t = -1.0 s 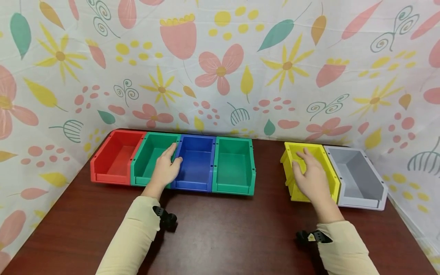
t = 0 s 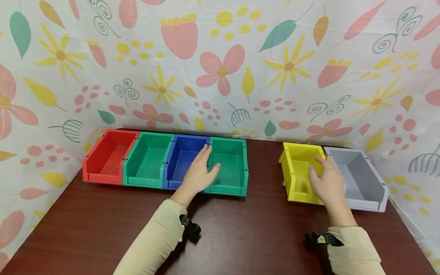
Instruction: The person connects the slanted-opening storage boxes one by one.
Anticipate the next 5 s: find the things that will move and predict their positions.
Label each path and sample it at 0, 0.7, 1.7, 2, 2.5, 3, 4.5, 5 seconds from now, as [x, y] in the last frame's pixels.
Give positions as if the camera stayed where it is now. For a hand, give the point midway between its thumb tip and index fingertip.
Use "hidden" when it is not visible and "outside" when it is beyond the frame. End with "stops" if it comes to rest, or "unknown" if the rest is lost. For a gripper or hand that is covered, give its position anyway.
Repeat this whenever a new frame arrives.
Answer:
yellow storage box: [305, 173] [288, 170] [275, 163] [274, 160] stops
right hand: [322, 160] [317, 159] [303, 152] [302, 151] [300, 151] [301, 149] [261, 148] [259, 147]

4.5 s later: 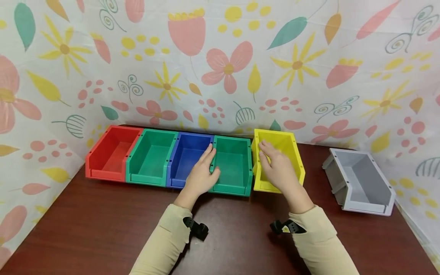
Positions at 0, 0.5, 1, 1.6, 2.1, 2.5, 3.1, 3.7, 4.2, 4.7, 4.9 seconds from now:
yellow storage box: [278, 160] [278, 160] [277, 161] [276, 164] [275, 164] [274, 165] [273, 167] stops
left hand: [224, 157] [224, 157] [224, 157] [224, 157] [224, 157] [224, 158] [223, 157] [242, 157] [267, 164] stops
right hand: [266, 148] [265, 147] [264, 149] [263, 151] [262, 152] [262, 154] [260, 157] [263, 157] [301, 152] [385, 164] [390, 177]

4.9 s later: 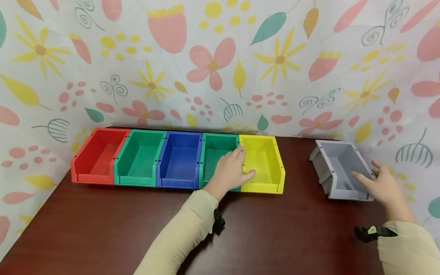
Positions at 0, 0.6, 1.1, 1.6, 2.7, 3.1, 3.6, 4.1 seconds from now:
gray storage box: [344, 170] [335, 166] [316, 156] [310, 156] [305, 159] [307, 158] [307, 159] [304, 162]
right hand: [371, 165] [361, 174] [341, 161] [335, 160] [333, 149] [300, 143] [296, 144] [292, 148]

